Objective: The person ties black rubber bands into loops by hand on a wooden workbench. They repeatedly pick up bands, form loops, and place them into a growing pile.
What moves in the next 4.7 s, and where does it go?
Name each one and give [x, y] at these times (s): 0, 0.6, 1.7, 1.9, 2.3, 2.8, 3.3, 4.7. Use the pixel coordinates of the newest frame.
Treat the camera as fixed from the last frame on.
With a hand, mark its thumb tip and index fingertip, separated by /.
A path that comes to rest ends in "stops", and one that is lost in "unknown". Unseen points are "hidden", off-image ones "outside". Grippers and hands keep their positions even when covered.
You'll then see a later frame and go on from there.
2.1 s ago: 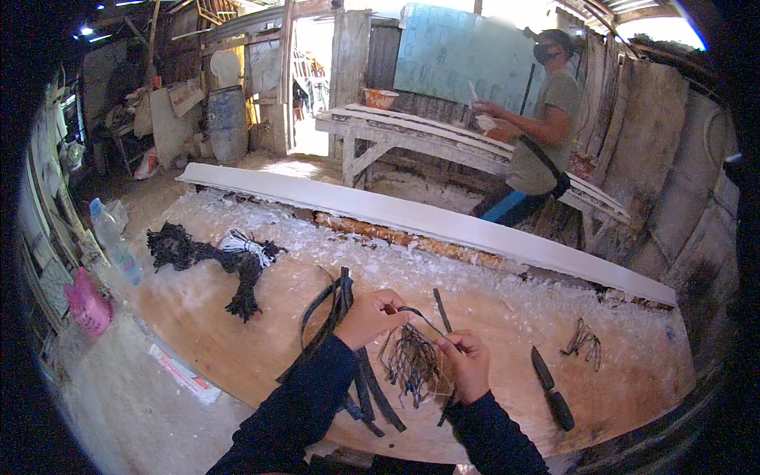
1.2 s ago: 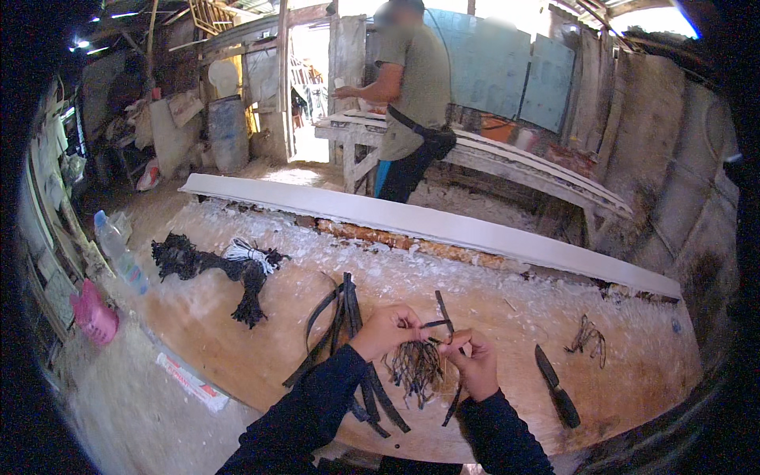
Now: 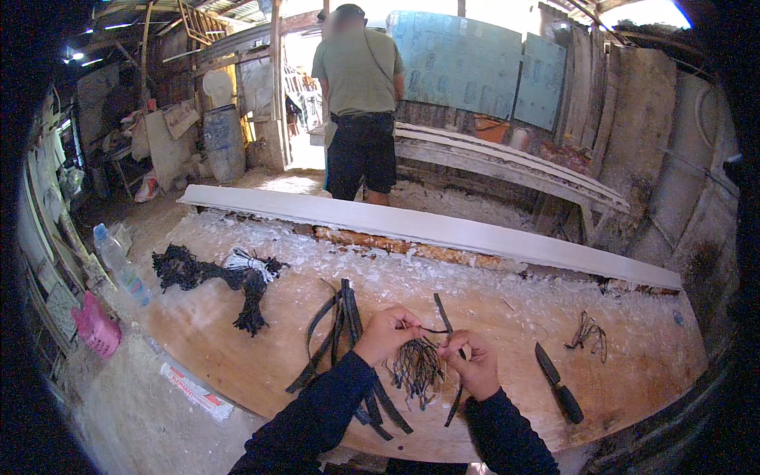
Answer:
black rubber band: [436, 335] [441, 328] [458, 352] [452, 350] [412, 337] [439, 341] [458, 354] [465, 352]
left hand: [420, 329]/[418, 327] [426, 331]/[417, 330] [446, 373]/[439, 367] [445, 368]/[433, 363] [405, 313]/[400, 312] [429, 340]/[427, 335] [450, 381]/[445, 378] [460, 379]/[454, 380]
right hand: [443, 355]/[448, 353] [466, 332]/[470, 325] [473, 330]/[478, 334] [473, 326]/[478, 323] [430, 366]/[425, 358] [441, 357]/[452, 356] [466, 328]/[462, 328] [471, 327]/[476, 325]

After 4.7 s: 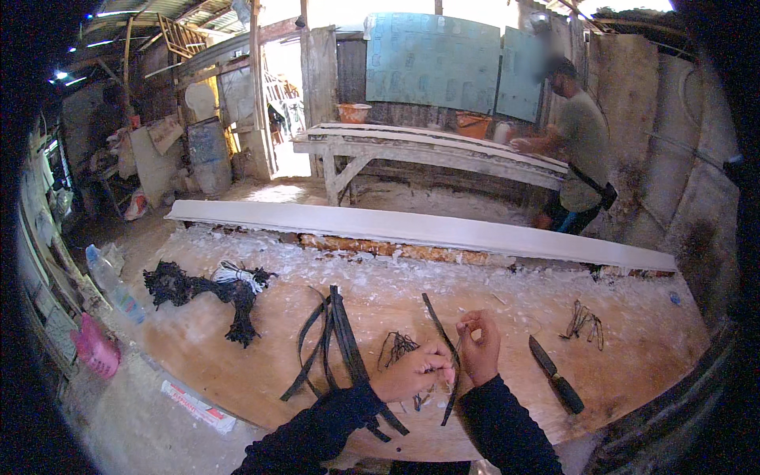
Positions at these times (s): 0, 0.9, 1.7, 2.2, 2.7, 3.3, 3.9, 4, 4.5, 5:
black rubber band: [456, 350] [402, 334] [451, 349] [419, 324] [400, 333] [404, 340] hidden hidden hidden hidden
black rubber band: [455, 354] [455, 354] [455, 354] [455, 354] [455, 354] [455, 354] [437, 343] [434, 346] [429, 321] [426, 314]
left hand: [452, 378]/[447, 379] [392, 315]/[392, 310] [451, 375]/[442, 373] [401, 318]/[401, 318] [389, 314]/[389, 314] [398, 324]/[395, 321] [411, 324]/[414, 311] [412, 327]/[418, 316] [394, 320]/[393, 315] [362, 302]/[369, 292]
right hand: [461, 325]/[466, 322] [421, 366]/[420, 363] [459, 323]/[464, 322] [445, 336]/[449, 335] [412, 363]/[420, 367] [458, 343]/[469, 345] [442, 347]/[446, 348] [439, 351]/[444, 351] [455, 329]/[455, 336] [486, 312]/[482, 330]

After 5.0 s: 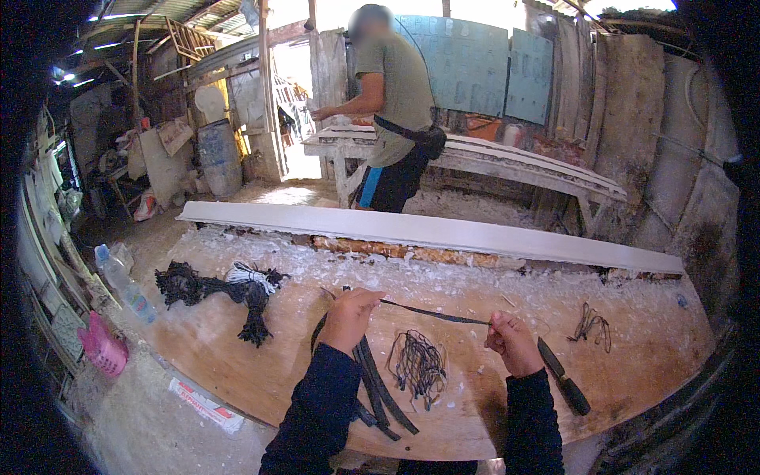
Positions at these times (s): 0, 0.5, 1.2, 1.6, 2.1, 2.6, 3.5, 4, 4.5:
black rubber band: [437, 315] [442, 302] [471, 310] [459, 317] [432, 305] [450, 310] [465, 311] [457, 309] [475, 332]
left hand: [374, 303]/[381, 294] [377, 309]/[380, 304] [437, 341]/[440, 342] [436, 343]/[440, 342] [436, 342]/[440, 341] [437, 341]/[438, 340] [442, 348]/[444, 341] [443, 344]/[444, 343] [449, 363]/[448, 366]
right hand: [496, 314]/[492, 331] [514, 314]/[506, 301] [453, 346]/[451, 343] [446, 348]/[449, 345] [451, 344]/[452, 340] [444, 351]/[447, 347] [451, 344]/[452, 340] [445, 347]/[450, 343] [474, 324]/[473, 320]

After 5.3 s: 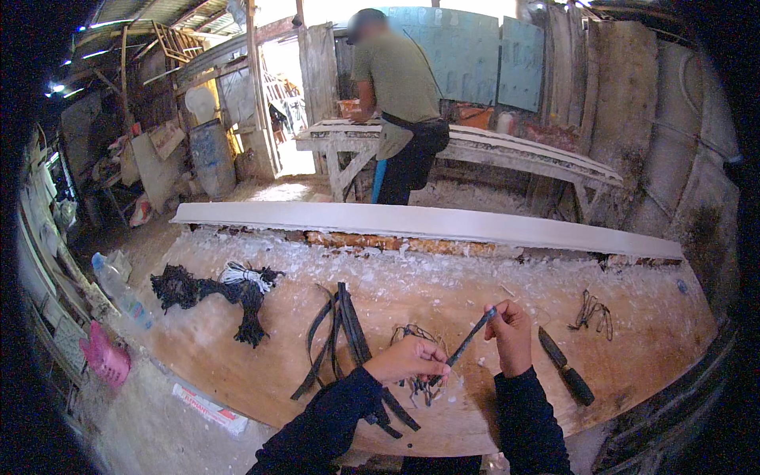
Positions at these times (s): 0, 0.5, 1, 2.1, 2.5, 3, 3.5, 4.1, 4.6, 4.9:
black rubber band: [470, 336] [433, 296] [419, 297] [399, 318] [406, 337] [421, 304] [458, 301] [450, 316] [472, 308] [469, 313]
left hand: [449, 368]/[446, 373] [432, 330]/[434, 335] [435, 329]/[436, 333] [438, 335]/[439, 334] [443, 342]/[442, 341] [439, 336]/[428, 335] [439, 340]/[435, 337] [434, 342]/[429, 323] [435, 340]/[425, 313] [440, 339]/[429, 323]
right hand: [486, 309]/[494, 321] [448, 348]/[443, 338] [444, 348]/[447, 342] [450, 333]/[443, 343] [449, 336]/[444, 342] [447, 342]/[444, 335] [450, 342]/[451, 338] [449, 356]/[442, 348] [451, 345]/[448, 342] [450, 341]/[451, 338]

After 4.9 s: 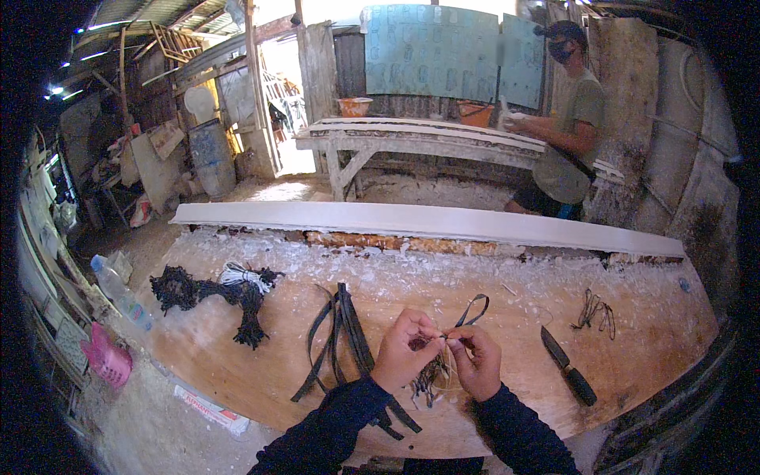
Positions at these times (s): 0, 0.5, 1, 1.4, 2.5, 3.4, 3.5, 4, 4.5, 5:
black rubber band: [470, 313] [442, 343] [462, 318] [460, 319] [444, 341] [442, 346] [442, 348] [441, 353] [446, 350] [439, 338]
left hand: [442, 340]/[431, 323] [443, 346]/[426, 325] [442, 344]/[425, 318] [439, 344]/[434, 331] [437, 342]/[441, 333] [441, 343]/[445, 336] [442, 343]/[445, 337] [440, 351]/[443, 348] [439, 341]/[439, 336] [439, 351]/[443, 344]

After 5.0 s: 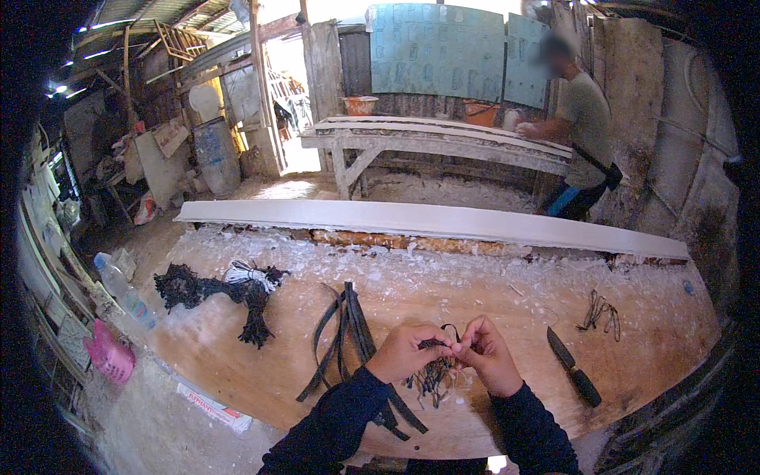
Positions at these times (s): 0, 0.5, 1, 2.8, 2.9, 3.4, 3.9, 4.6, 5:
black rubber band: [446, 338] [449, 339] [448, 347] [457, 347] [464, 360] [443, 323] [429, 334] [450, 326] [419, 336]
left hand: [447, 351]/[450, 344] [437, 345]/[436, 342] [439, 341]/[437, 336] [455, 370]/[443, 366] [462, 386]/[447, 379] [423, 324]/[414, 320] [417, 319]/[416, 316] [434, 329]/[423, 329] [413, 316]/[410, 313]
right hand: [455, 345]/[468, 338] [452, 352]/[472, 349] [443, 357]/[445, 344] [461, 342]/[471, 336] [464, 343]/[473, 338] [472, 333]/[474, 331] [444, 378]/[448, 371] [477, 326]/[476, 318] [434, 383]/[427, 373]

